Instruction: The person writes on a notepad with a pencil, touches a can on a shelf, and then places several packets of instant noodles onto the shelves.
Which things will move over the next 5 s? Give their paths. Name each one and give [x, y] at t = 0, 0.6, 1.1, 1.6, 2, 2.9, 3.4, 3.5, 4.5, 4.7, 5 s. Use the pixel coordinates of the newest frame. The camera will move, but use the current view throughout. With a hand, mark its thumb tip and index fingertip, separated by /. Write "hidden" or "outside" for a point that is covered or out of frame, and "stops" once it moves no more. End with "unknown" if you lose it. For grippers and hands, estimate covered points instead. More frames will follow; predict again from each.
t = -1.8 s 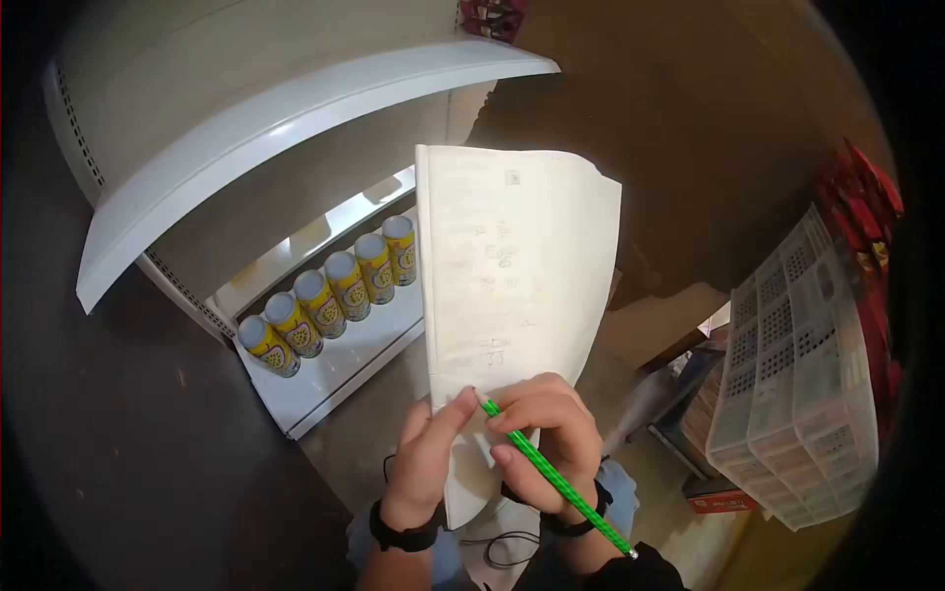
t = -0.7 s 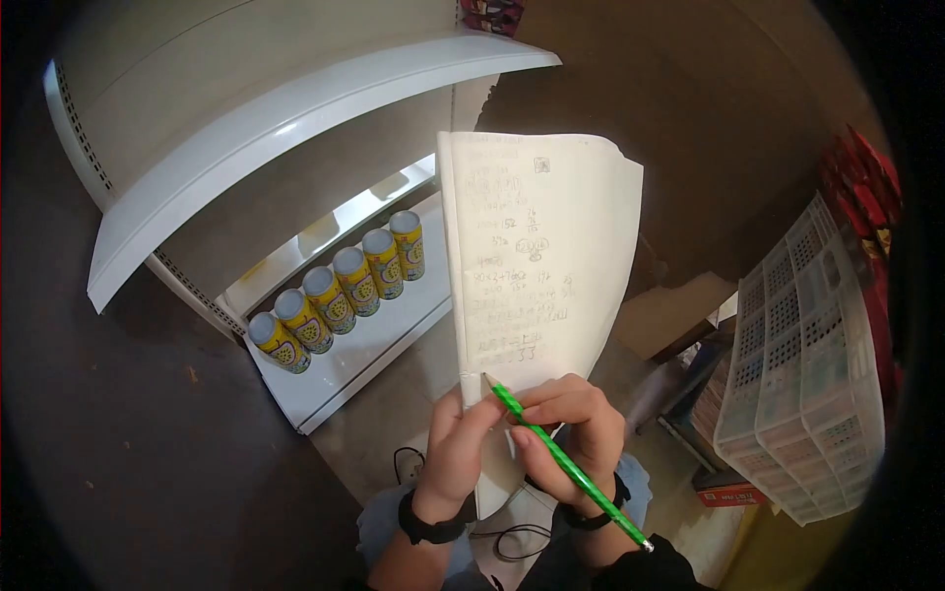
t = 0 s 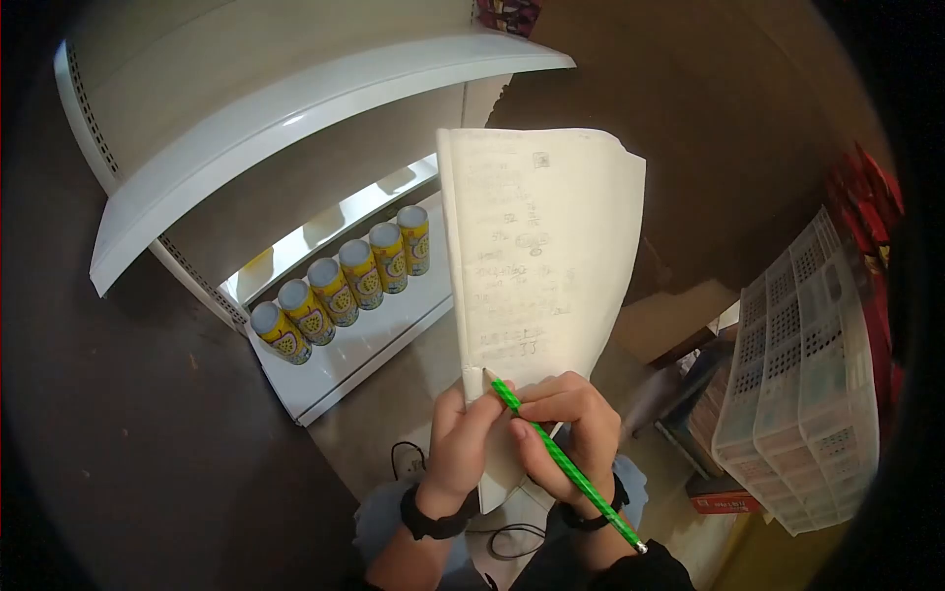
white paper notepad: [532, 281] [524, 278] [525, 281] [527, 289] [529, 286] [503, 287] stops
green pencil: [567, 462] [563, 462] [574, 450] [569, 456] [579, 444] [559, 440] stops
left hand: [496, 391]/[515, 377] [495, 389]/[507, 369] [488, 388]/[507, 369] [485, 382]/[504, 367] [490, 382]/[511, 363] [469, 384]/[488, 365] [466, 382]/[486, 360] [469, 385]/[488, 358] stops
right hand: [512, 427]/[527, 414] [510, 423]/[524, 410] [518, 419]/[536, 402] [517, 428]/[529, 407] [527, 415]/[536, 400] [505, 410]/[514, 395] [504, 408]/[511, 396] [505, 407]/[512, 394] [513, 402]/[520, 390] stops

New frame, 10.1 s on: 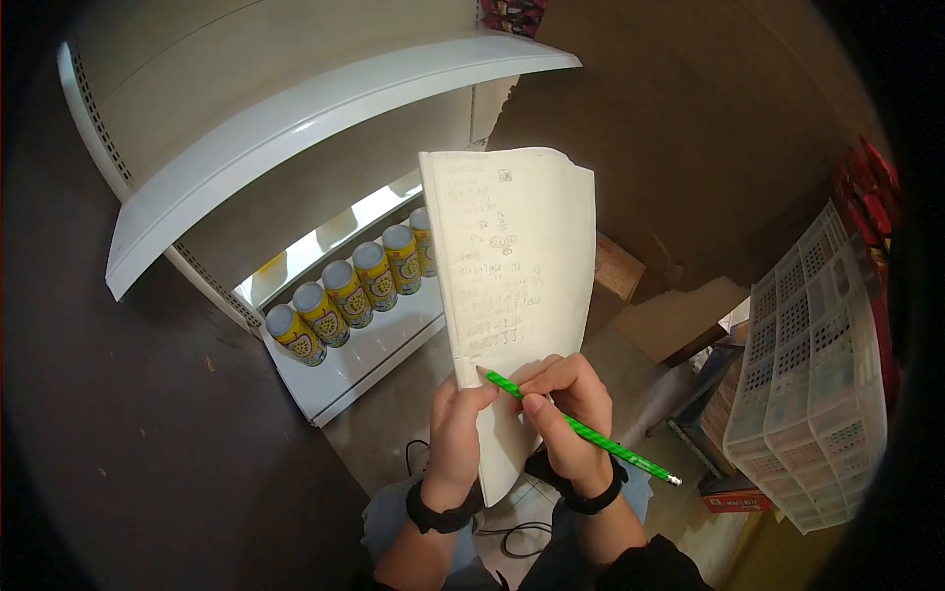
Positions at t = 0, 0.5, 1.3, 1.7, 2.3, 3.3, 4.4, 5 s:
right hand: [528, 400]/[530, 394] [525, 399]/[530, 391] [531, 394]/[536, 390] [534, 395]/[543, 389] [527, 397]/[533, 390] [533, 396]/[537, 392] [543, 388]/[547, 381] [521, 406]/[540, 393]

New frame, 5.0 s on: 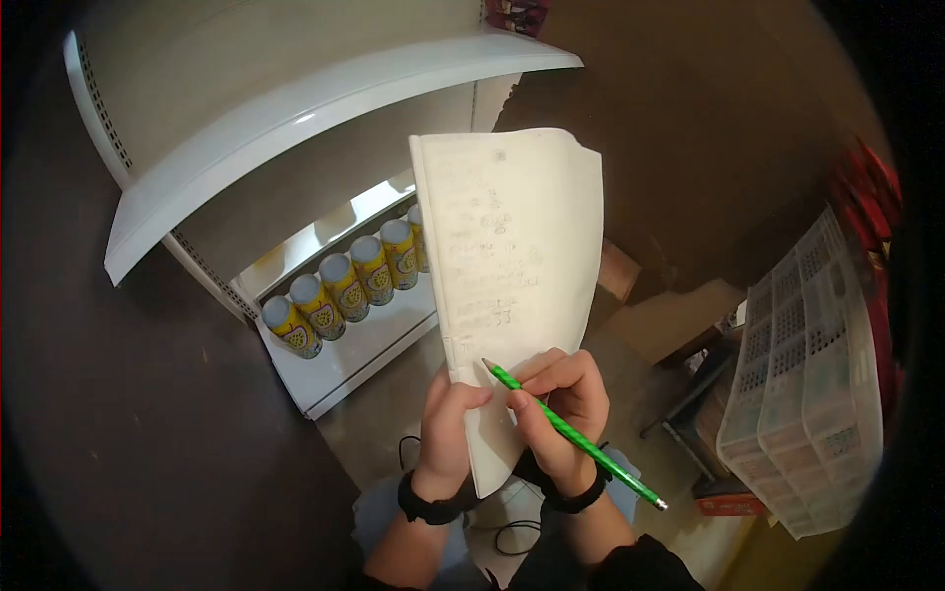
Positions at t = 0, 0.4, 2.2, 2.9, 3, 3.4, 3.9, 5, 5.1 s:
white paper notepad: [509, 281] [497, 277] hidden [484, 281] [486, 281] [486, 283] [485, 285] [483, 295] [485, 297]
green pencil: [574, 436] [554, 442] [567, 431] [570, 427] [576, 426] [578, 425] [576, 425] [615, 408] [592, 406]
right hand: [514, 396]/[532, 384] [492, 399]/[509, 395] [508, 388]/[522, 385] [513, 380]/[529, 381] [516, 379]/[533, 381] [520, 378]/[538, 380] [522, 375]/[537, 376] [594, 340]/[599, 307] [613, 332]/[621, 289]

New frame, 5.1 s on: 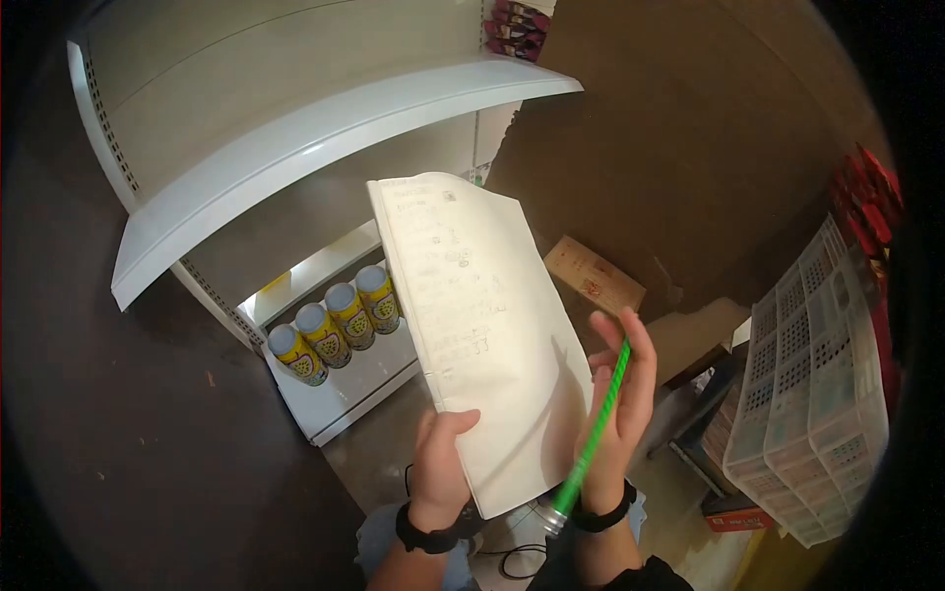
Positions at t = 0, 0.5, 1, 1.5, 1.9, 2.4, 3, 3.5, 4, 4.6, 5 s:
white paper notepad: [487, 334] [475, 333] [463, 323] [467, 323] [473, 323] [473, 321] [467, 323] [497, 311] [518, 337] [527, 322] [536, 303]
green pencil: [594, 439] [596, 368] [585, 383] [598, 379] [601, 374] [566, 388] [573, 359] [685, 362] [683, 404] [677, 413] [666, 421]
left hand: [467, 414]/[485, 380] [464, 409]/[478, 376] [462, 409]/[477, 378] [466, 419]/[477, 376] [468, 418]/[479, 377] [469, 417]/[478, 377] [459, 418]/[472, 385] [445, 456]/[466, 406] [459, 424]/[472, 390] [457, 417]/[465, 380] [473, 412]/[468, 369]
right hand: [614, 366]/[621, 323] [653, 363]/[675, 337] [638, 384]/[644, 371] [640, 383]/[655, 373] [643, 376]/[657, 366] [616, 383]/[630, 375] [613, 353]/[623, 334] [624, 349]/[611, 340] [647, 355]/[642, 330] [639, 352]/[637, 339] [641, 352]/[640, 340]

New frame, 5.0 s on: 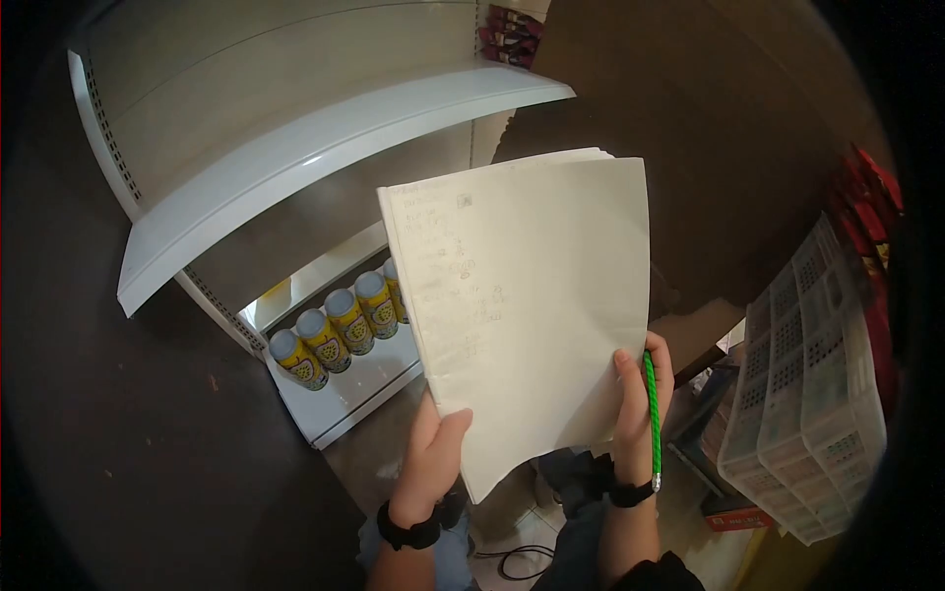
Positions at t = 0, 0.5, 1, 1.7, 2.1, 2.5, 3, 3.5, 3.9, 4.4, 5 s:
white paper notepad: [526, 307] [535, 307] [527, 314] [538, 312] [527, 336] stops
green pencil: [654, 420] [669, 409] [599, 445] [559, 451] [585, 448] [592, 446] [574, 457] [566, 471] [570, 471] [577, 469] [579, 466]
left hand: [466, 412]/[462, 371] [478, 396]/[487, 381] [484, 398]/[492, 385] [514, 424]/[508, 384] [524, 448]/[523, 398] [524, 442]/[525, 399] [509, 423]/[518, 398] stops
right hand: [629, 353]/[628, 342] [651, 350]/[656, 323] [587, 405]/[568, 364] [515, 425]/[519, 378] [560, 437]/[528, 395] [594, 439]/[551, 396] [545, 430]/[546, 396] [520, 436]/[542, 426] [521, 432]/[541, 428] [531, 430]/[542, 432] [539, 427]/[545, 431]

